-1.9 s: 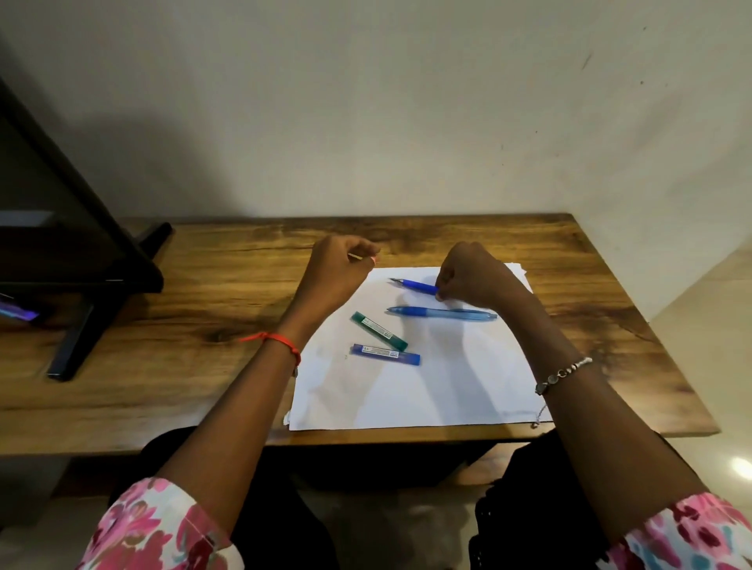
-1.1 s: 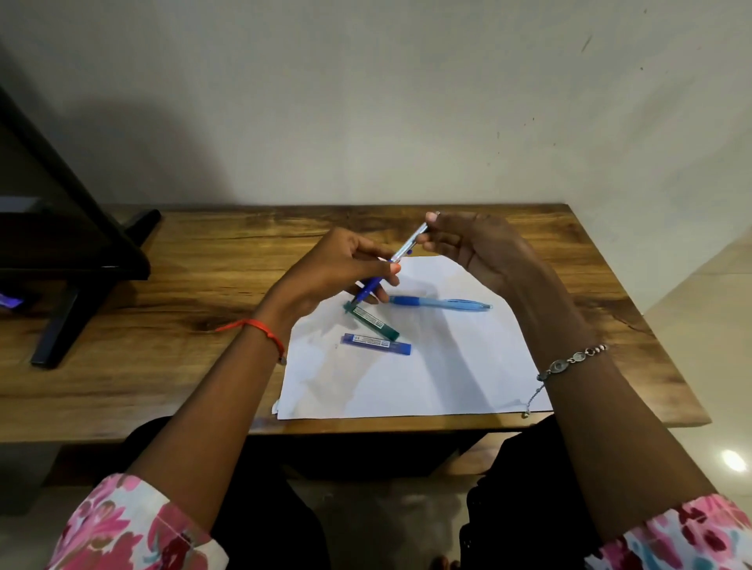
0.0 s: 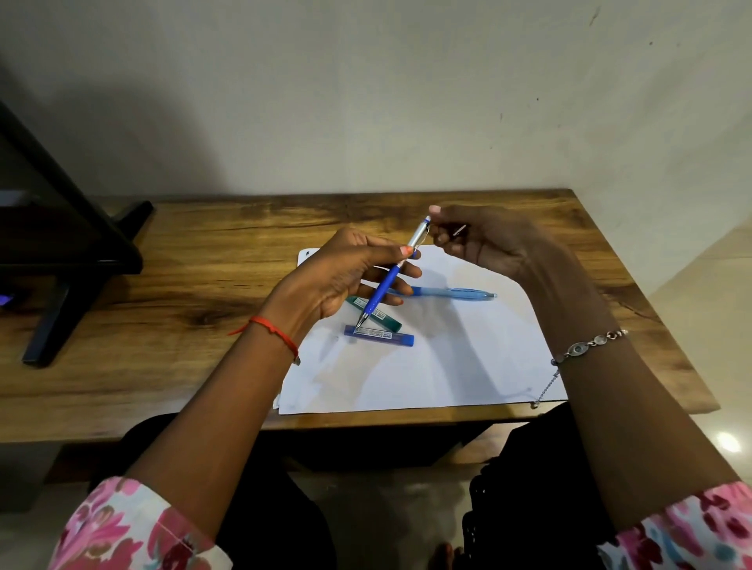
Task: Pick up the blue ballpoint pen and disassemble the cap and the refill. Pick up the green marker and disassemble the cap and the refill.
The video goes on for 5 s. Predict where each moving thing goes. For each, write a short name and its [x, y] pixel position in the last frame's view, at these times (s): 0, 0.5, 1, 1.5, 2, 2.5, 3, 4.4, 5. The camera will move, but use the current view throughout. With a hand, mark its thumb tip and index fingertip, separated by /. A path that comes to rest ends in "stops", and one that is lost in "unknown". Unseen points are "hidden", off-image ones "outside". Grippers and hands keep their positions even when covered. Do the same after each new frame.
blue and silver mechanical pen: [395, 271] [397, 275] [382, 272] [380, 269] [396, 256] [391, 267] [389, 274] stops
green lead refill case: [376, 314] [376, 314] [376, 314] [376, 314] [376, 314] [376, 314] [376, 314] [376, 314] [387, 291]
silver pen cap: [459, 230] [473, 224] [470, 250] [468, 272] stops
small pen eraser plug: [429, 217] [439, 238] [449, 257] [457, 272] stops
green refill case cap: [395, 327] [395, 327] [395, 327] [395, 327] [395, 327] [395, 327] [395, 327] [395, 327] [408, 287]
left hand: [412, 251]/[420, 260] [410, 258]/[420, 270] [400, 251]/[409, 262] [396, 249]/[404, 256] [399, 258]/[399, 246] [405, 270]/[405, 256] [393, 238]/[393, 233] [386, 286]/[390, 282] [383, 294]/[380, 284]
right hand: [430, 212]/[430, 219] [447, 206]/[449, 209] [468, 279]/[464, 273] [483, 264]/[465, 260] [466, 259]/[458, 246] [453, 262]/[450, 250] [453, 260]/[451, 248] [419, 276]/[416, 267] [413, 260]/[413, 257]

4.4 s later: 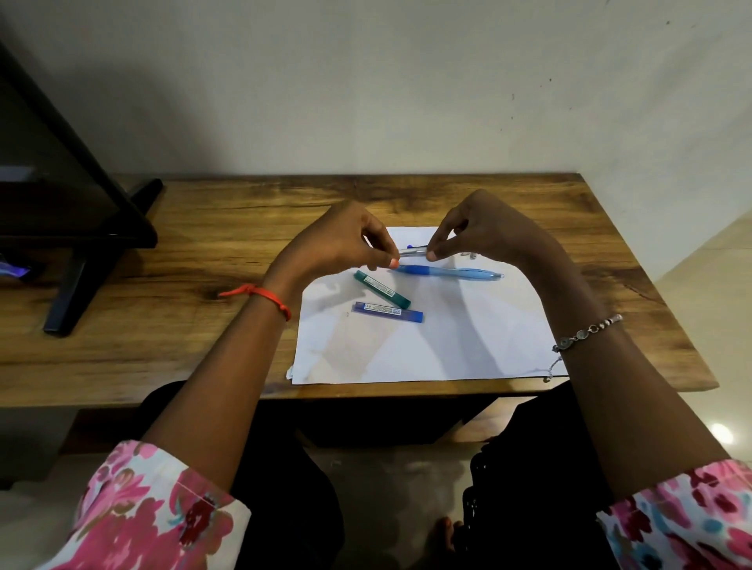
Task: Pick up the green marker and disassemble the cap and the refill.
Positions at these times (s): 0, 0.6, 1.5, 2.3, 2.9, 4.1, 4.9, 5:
green lead refill case: [382, 289] [397, 269] [413, 242] [398, 237] [395, 237] [393, 246] [398, 263] [398, 264]
green refill case cap: [404, 303] [418, 265] [440, 194] hidden hidden hidden hidden hidden
left hand: [396, 264]/[399, 260] [392, 272]/[390, 262] [410, 233]/[424, 234] [404, 224]/[409, 232] [404, 223]/[410, 235] [405, 237]/[409, 247] [401, 254]/[417, 249] [401, 254]/[417, 251]
right hand: [428, 255]/[426, 247] [423, 239]/[422, 236] [440, 181]/[439, 195] [430, 235]/[423, 235] [429, 247]/[418, 251] [434, 246]/[418, 246] [436, 242]/[426, 244] [436, 241]/[426, 245]

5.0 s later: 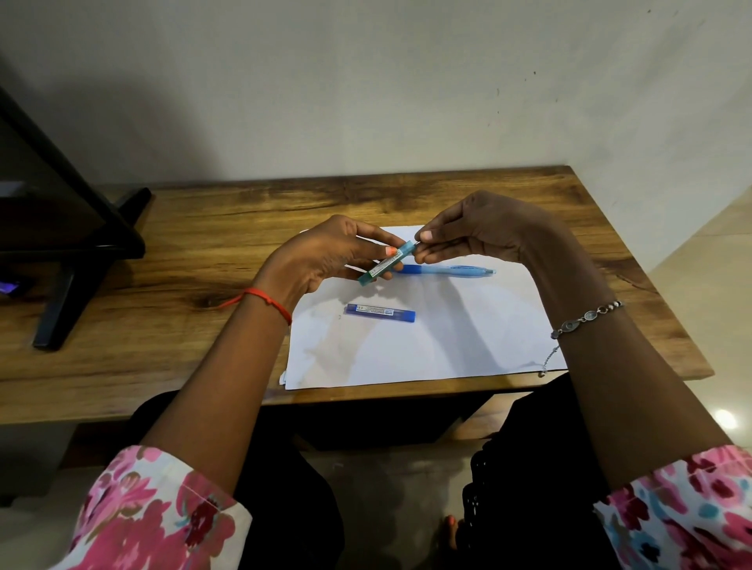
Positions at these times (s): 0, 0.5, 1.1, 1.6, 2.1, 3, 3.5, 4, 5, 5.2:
green lead refill case: [388, 263] [387, 263] [391, 259] [390, 252] [374, 242] [393, 237] [396, 234] [396, 233] [391, 236] [390, 237]
green refill case cap: hidden [451, 241] [447, 237] hidden hidden hidden hidden hidden [430, 196] [427, 196]
left hand: [391, 253]/[407, 249] [392, 254]/[406, 248] [396, 250]/[410, 243] [398, 243]/[409, 234] [382, 229]/[394, 228] [395, 225]/[409, 220] [399, 223]/[412, 213] [398, 223]/[410, 214] [396, 227]/[405, 219] [395, 225]/[404, 219]
right hand: [426, 239]/[416, 243] [420, 237]/[415, 245] [413, 229]/[417, 246] [413, 207]/[426, 227] [450, 182]/[456, 200] [436, 181]/[445, 201] [437, 174]/[443, 193] [443, 163]/[442, 184] [430, 196]/[423, 195] [431, 199]/[415, 187]

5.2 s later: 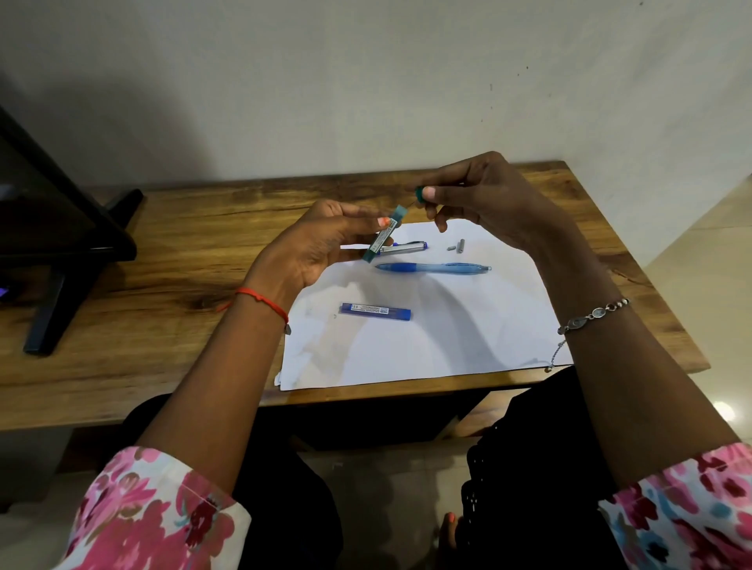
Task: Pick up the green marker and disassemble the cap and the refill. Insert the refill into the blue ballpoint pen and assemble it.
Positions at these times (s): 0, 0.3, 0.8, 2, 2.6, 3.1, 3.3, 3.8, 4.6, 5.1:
blue and silver mechanical pen: [388, 249] [388, 249] [388, 249] [388, 249] [388, 249] [388, 249] [384, 250] [384, 205] stops
green lead refill case: [384, 235] [384, 235] [382, 240] [381, 280] [380, 292] stops
green refill case cap: [421, 194] [411, 204] [408, 208] [406, 264] [409, 288] stops
thin lead refill: hidden hidden hidden hidden [398, 224] [423, 209] [424, 209] [451, 148] [454, 137] [438, 145]
left hand: [389, 224]/[398, 217] [391, 224]/[399, 218] [391, 229]/[400, 226] [374, 215]/[380, 214] [387, 227]/[396, 223] [383, 239]/[383, 234] [381, 250]/[381, 242] [374, 214]/[378, 207] [379, 210]/[382, 200] [382, 211]/[384, 201]
right hand: [424, 197]/[407, 185] [417, 206]/[409, 194] [414, 210]/[406, 188] [409, 263]/[406, 258] [410, 228]/[410, 233] [427, 204]/[427, 213] [430, 202]/[430, 209] [445, 157]/[441, 154] [443, 146]/[439, 139] [434, 141]/[424, 155]

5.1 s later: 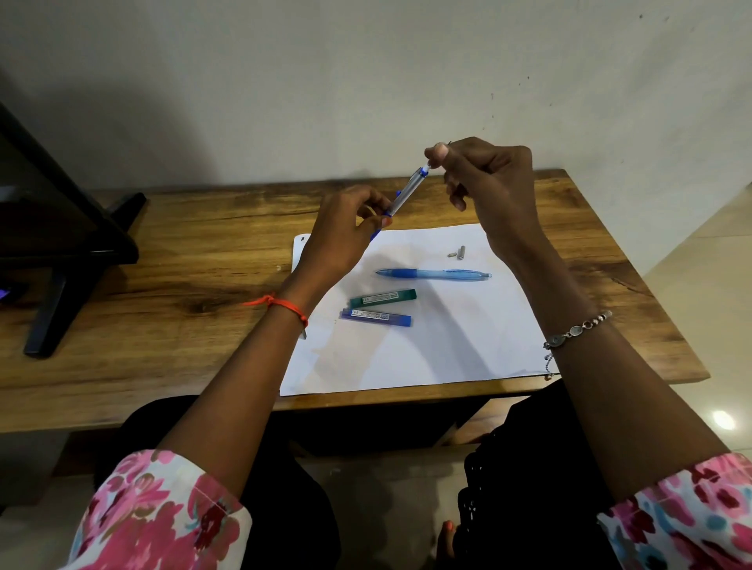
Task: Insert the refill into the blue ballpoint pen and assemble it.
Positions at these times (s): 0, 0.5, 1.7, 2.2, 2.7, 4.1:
small pen eraser plug: [451, 255] [451, 255] [432, 159] stops
right hand: [437, 149]/[427, 163] [464, 202]/[463, 205] [436, 159]/[429, 150] [433, 161]/[426, 150] [434, 164]/[424, 155] [456, 245]/[471, 243]

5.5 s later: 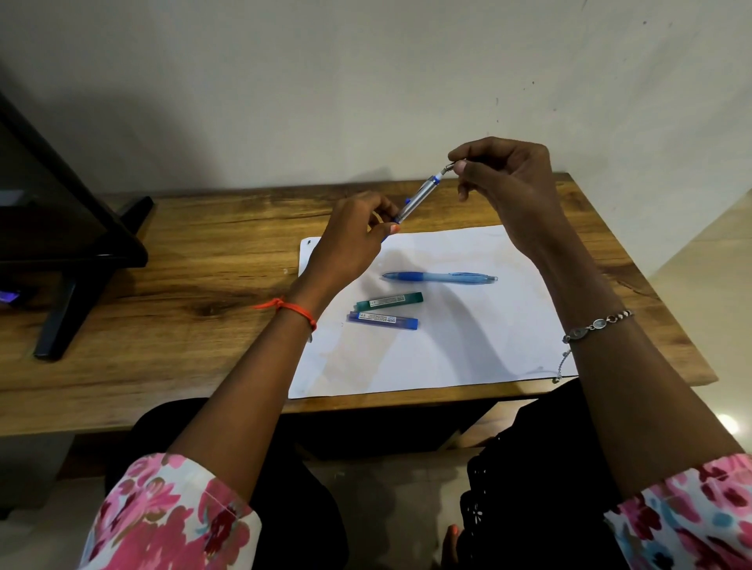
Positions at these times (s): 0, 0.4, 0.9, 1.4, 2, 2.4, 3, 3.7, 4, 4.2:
blue and silver mechanical pen: [402, 216] [402, 217] [403, 215] [415, 203] [489, 194] [498, 183] stops
silver pen cap: [450, 167] [452, 170] [448, 170] [451, 144] [536, 123] [540, 107] [546, 104] [549, 103] [547, 110] [551, 104]
left hand: [394, 223]/[394, 213] [392, 225]/[394, 216] [393, 223]/[395, 214] [406, 212]/[409, 208] [426, 245]/[441, 253] [430, 262]/[444, 260] [433, 268]/[444, 270] stops
right hand: [456, 168]/[447, 160] [455, 172]/[443, 149] [447, 173]/[443, 154] [447, 155]/[439, 138] [525, 116]/[515, 144] [531, 100]/[511, 130] [535, 100]/[510, 130] [539, 100]/[508, 128] [538, 102]/[510, 129] [542, 97]/[507, 128]

